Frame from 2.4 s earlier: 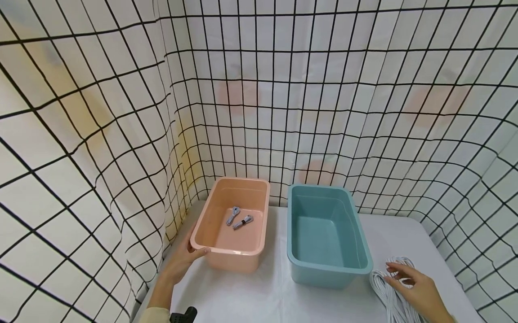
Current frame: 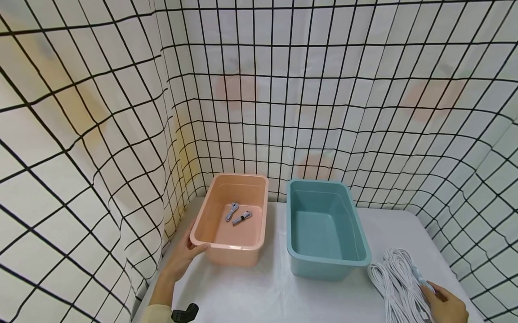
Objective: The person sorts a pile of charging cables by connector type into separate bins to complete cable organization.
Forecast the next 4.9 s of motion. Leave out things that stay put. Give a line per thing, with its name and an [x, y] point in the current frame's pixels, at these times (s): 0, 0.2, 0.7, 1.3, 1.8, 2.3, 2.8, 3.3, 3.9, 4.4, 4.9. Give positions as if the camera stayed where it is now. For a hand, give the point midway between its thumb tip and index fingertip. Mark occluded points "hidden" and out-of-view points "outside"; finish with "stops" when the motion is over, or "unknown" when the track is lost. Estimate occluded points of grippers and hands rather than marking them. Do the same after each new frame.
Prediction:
small light-blue bundled cable: [424, 281] [424, 280] [433, 269] [427, 255] [420, 241] [409, 229] [391, 216] [382, 213] [366, 204] [356, 200] [345, 196]

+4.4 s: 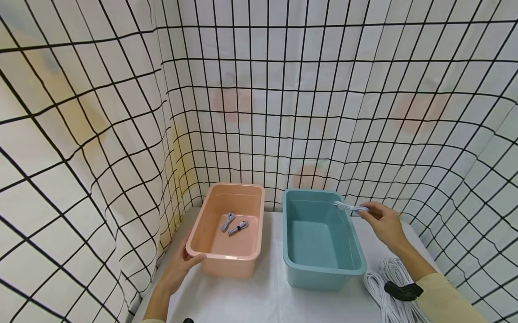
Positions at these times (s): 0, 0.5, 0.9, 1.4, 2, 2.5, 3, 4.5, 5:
small light-blue bundled cable: [350, 207] [339, 203] [331, 200] [321, 198] [307, 195] [296, 193] [283, 192] [248, 231] [248, 231]
right hand: [362, 209] [351, 205] [343, 201] [332, 199] [318, 196] [306, 194] [293, 192] [257, 182] [262, 186]

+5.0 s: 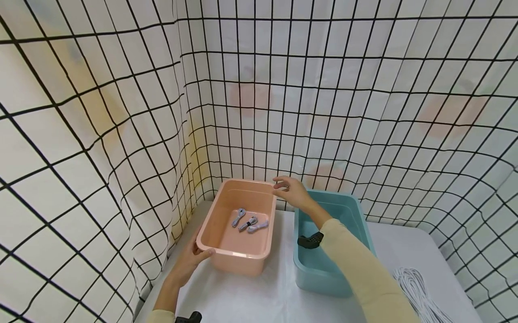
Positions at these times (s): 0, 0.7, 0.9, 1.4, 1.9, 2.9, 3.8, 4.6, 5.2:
left hand: [212, 236] [212, 235] [212, 235] [212, 236] [212, 236] [210, 221] [232, 214] [251, 214] [267, 217]
right hand: [276, 185] [281, 188] [284, 189] [294, 192] [299, 193] [313, 193] [329, 198] [342, 199] [353, 203]

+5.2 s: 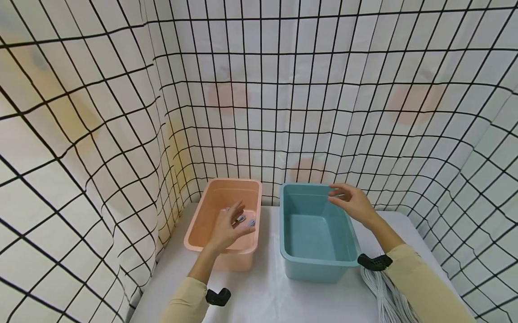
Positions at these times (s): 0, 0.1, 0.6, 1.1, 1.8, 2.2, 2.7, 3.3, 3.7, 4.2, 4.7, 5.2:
long white coiled cable: [376, 290] [376, 290] [376, 290] [376, 290] [376, 290] [376, 290] [376, 290] [379, 290] [383, 287] [387, 284] [395, 280] [402, 272]
left hand: [252, 213] [255, 214] [268, 218] [283, 226] [297, 240] stops
right hand: [332, 192] [334, 193] [347, 199] [358, 207] [371, 223] [376, 233] [383, 252] [381, 294] [386, 290] [387, 283] [394, 277] [399, 267]

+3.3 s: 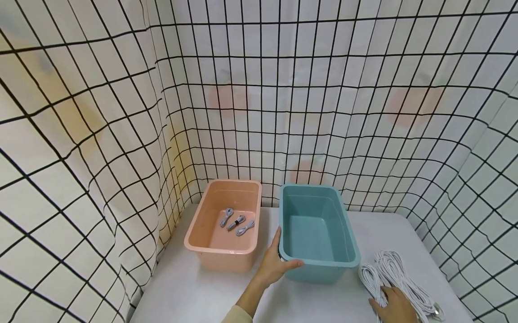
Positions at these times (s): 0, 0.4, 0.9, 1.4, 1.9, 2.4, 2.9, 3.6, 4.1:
long white coiled cable: [377, 291] [381, 287] [385, 285] [393, 281] [400, 273] [402, 256] [393, 238] [376, 221] [361, 209]
right hand: [379, 295] [385, 291] [385, 284] [392, 278] [397, 267] [400, 249] [392, 232] [373, 216] [359, 204]

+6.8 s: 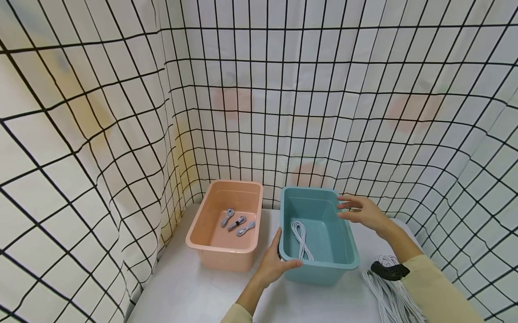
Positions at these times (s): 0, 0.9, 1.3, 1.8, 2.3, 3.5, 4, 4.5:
long white coiled cable: hidden [398, 284] [398, 284] [398, 284] [398, 284] [402, 288] [398, 277] [400, 261]
right hand: [341, 205] [369, 221] [382, 235] [396, 258] [398, 294] [403, 286] [399, 272] [399, 257]

